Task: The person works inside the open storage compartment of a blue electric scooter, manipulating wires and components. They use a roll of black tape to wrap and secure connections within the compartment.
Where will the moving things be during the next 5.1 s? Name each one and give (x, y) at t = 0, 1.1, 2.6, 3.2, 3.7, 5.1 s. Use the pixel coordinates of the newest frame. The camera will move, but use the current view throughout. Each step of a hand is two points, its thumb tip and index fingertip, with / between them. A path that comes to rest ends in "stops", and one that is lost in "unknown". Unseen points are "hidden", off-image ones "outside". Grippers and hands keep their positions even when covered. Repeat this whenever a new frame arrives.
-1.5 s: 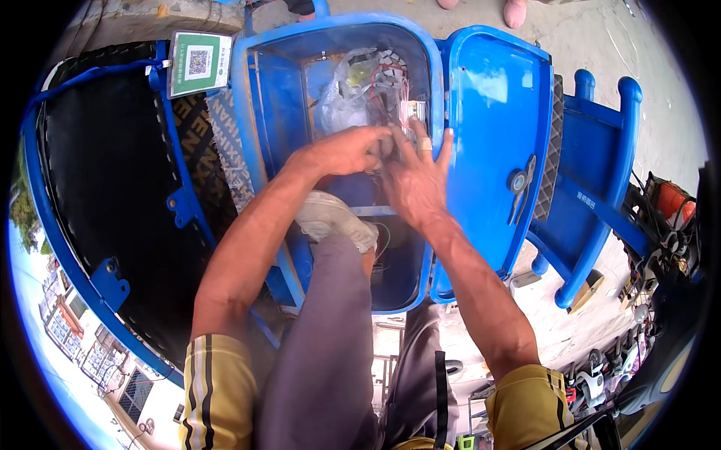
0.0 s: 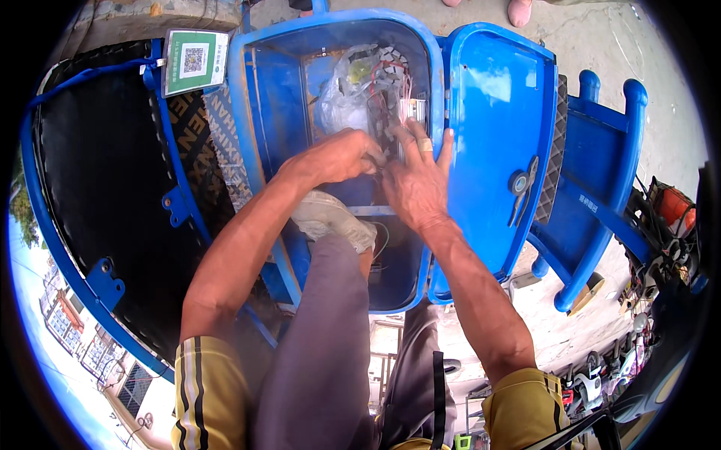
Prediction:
left hand: (370, 170)/(379, 163) (370, 164)/(374, 162) (381, 157)/(382, 150) (380, 161)/(371, 163) (380, 159)/(376, 158) (373, 166)/(367, 168)

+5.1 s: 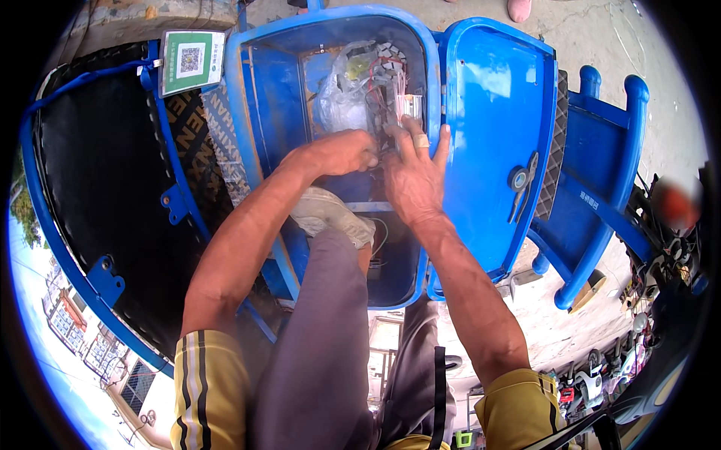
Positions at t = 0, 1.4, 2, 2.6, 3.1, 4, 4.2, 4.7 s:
left hand: (371, 162)/(365, 164) (376, 148)/(371, 151) (378, 146)/(374, 151) (379, 148)/(380, 139) (371, 156)/(372, 153) (364, 157)/(374, 144) (364, 158)/(376, 145) (368, 153)/(380, 133)

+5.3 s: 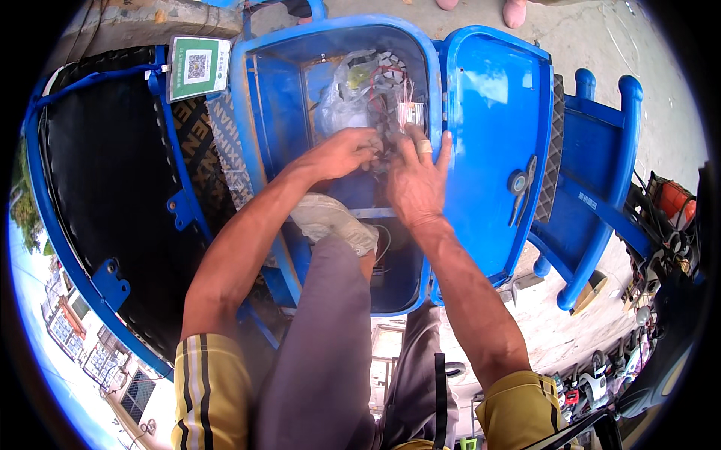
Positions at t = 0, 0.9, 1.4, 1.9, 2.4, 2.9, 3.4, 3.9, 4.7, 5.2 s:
left hand: (377, 156)/(379, 153) (374, 161)/(373, 158) (365, 166)/(373, 159) (370, 161)/(377, 144) (382, 162)/(384, 149) (380, 149)/(383, 142) (380, 155)/(380, 151) (365, 165)/(369, 158) (375, 160)/(379, 140) (379, 154)/(374, 152)

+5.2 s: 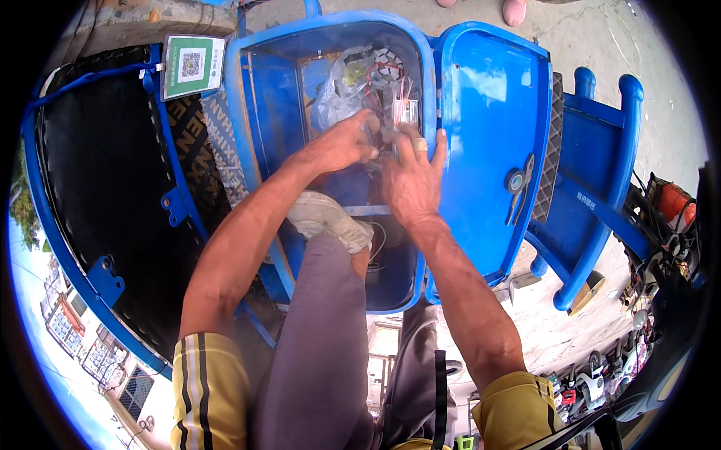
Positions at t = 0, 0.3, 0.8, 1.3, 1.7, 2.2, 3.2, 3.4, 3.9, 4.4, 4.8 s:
roll of black electrical tape: (515, 181) (515, 181) (515, 181) (515, 181) (515, 181) (515, 181) (515, 181) (515, 181) (515, 181) (505, 177) (474, 189)
left hand: (375, 151)/(370, 149) (369, 163)/(371, 155) (369, 160)/(373, 153) (371, 158)/(372, 151) (376, 158)/(377, 150) (379, 149)/(381, 148) (376, 155)/(380, 148) (378, 162)/(383, 157) (372, 161)/(378, 155) (409, 145)/(409, 133) (453, 193)/(459, 180)
right hand: (388, 167)/(385, 160) (389, 164)/(388, 159) (390, 163)/(389, 158) (390, 163)/(388, 159) (393, 163)/(392, 155) (391, 162)/(392, 154) (403, 173)/(396, 161) (475, 196)/(476, 180) (514, 202)/(520, 186) (498, 195)/(503, 184) (461, 212)/(470, 199)

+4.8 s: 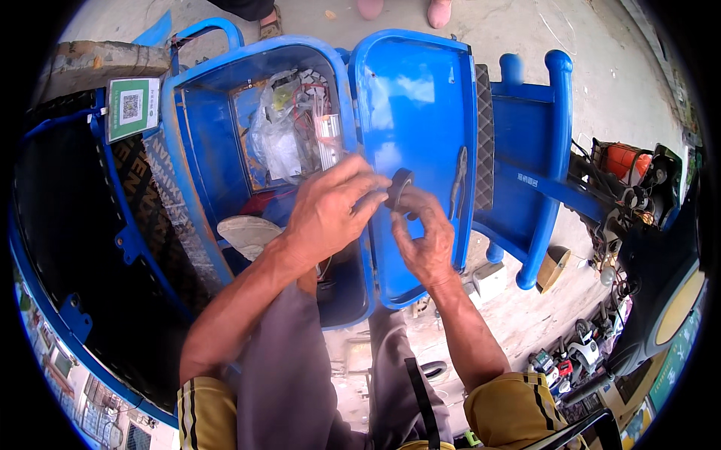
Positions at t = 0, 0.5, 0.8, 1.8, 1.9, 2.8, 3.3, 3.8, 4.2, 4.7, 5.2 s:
roll of black electrical tape: (399, 189) (398, 205) (393, 211) (385, 194) (388, 194) (340, 225) (313, 235) (302, 235) (299, 230) stops
left hand: (380, 197)/(383, 183) (380, 221)/(373, 211) (377, 237)/(370, 228) (362, 213)/(347, 214) (373, 217)/(351, 212) (310, 175)/(292, 172) (309, 177)/(306, 173) (307, 184)/(305, 180) (308, 177)/(307, 172) stops
right hand: (394, 214)/(399, 199) (399, 231)/(399, 214) (398, 232)/(404, 216) (389, 207)/(395, 196) (390, 208)/(397, 197) (342, 235)/(352, 219) (305, 236)/(317, 222) (297, 239)/(308, 225) (297, 232)/(307, 218) (299, 218)/(301, 218) (302, 215)/(302, 224)

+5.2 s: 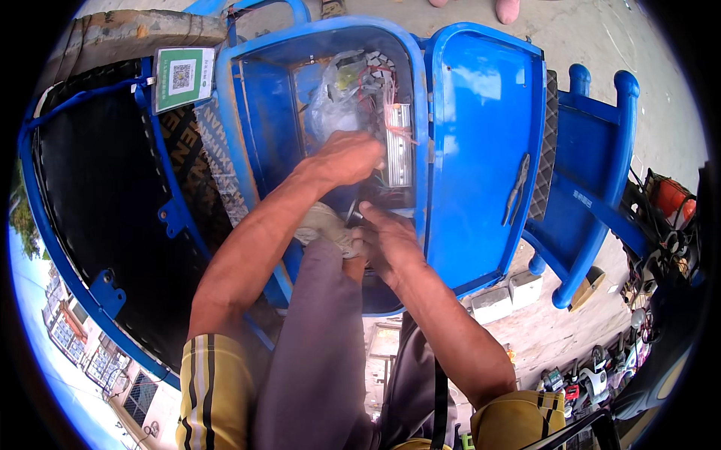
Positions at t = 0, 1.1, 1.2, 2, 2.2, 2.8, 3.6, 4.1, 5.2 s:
roll of black electrical tape: (357, 216) (383, 240) (389, 243) (412, 215) (417, 205) (417, 211) (479, 203) (501, 204) (501, 204)
left hand: (374, 165)/(367, 162) (374, 194)/(373, 178) (376, 195)/(376, 182) (401, 215)/(407, 201) (403, 213)/(402, 198) (401, 215)/(404, 203) (391, 204)/(390, 202) (391, 198)/(391, 193) (369, 177)/(366, 171)
right hand: (362, 203)/(359, 211) (383, 222)/(382, 235) (388, 226)/(388, 238) (412, 224)/(426, 220) (413, 221)/(429, 213) (417, 204)/(415, 209) (479, 206)/(486, 195) (390, 207)/(401, 197) (357, 219)/(358, 228)

